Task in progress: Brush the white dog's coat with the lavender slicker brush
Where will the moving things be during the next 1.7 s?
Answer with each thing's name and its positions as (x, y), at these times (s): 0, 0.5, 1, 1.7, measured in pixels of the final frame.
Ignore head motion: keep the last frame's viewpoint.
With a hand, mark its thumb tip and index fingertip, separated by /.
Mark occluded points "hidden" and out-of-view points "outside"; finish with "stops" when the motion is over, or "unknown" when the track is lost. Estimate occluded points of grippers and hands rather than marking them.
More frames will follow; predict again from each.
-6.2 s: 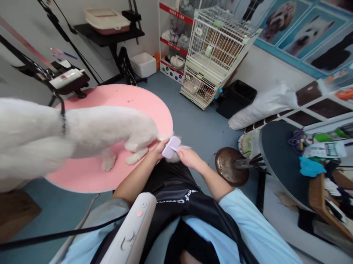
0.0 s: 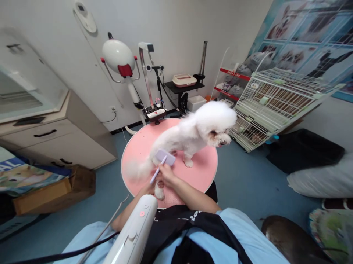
lavender slicker brush: (164, 161) (163, 160) (168, 155) (168, 177)
white dog: (188, 137) (189, 135) (191, 133) (193, 131)
right hand: (160, 157)/(161, 162) (158, 159)/(159, 164) (164, 164)/(164, 166) (166, 187)/(168, 190)

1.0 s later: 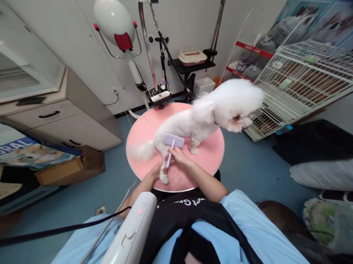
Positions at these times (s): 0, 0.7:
lavender slicker brush: (173, 144) (173, 165)
left hand: (169, 161)/(169, 165) (172, 155)/(176, 156)
right hand: (169, 152)/(169, 155) (171, 175)/(173, 177)

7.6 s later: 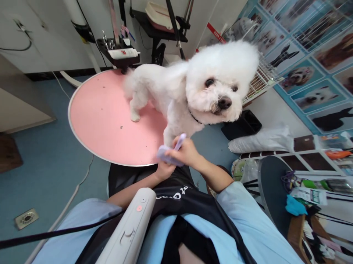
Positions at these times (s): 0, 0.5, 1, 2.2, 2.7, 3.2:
lavender slicker brush: (170, 153) (197, 137) (180, 176) (228, 117) (181, 115) (184, 107)
white dog: (179, 92) (181, 88) (189, 91) (177, 120) hidden hidden
left hand: (176, 161)/(174, 150) (173, 118)/(168, 103) (203, 109)/(198, 113) (171, 150)/(167, 155) unknown
right hand: (168, 144)/(179, 145) (212, 131)/(216, 133) (179, 169)/(180, 169) (219, 120)/(221, 116) (182, 113)/(182, 115) (183, 109)/(183, 109)

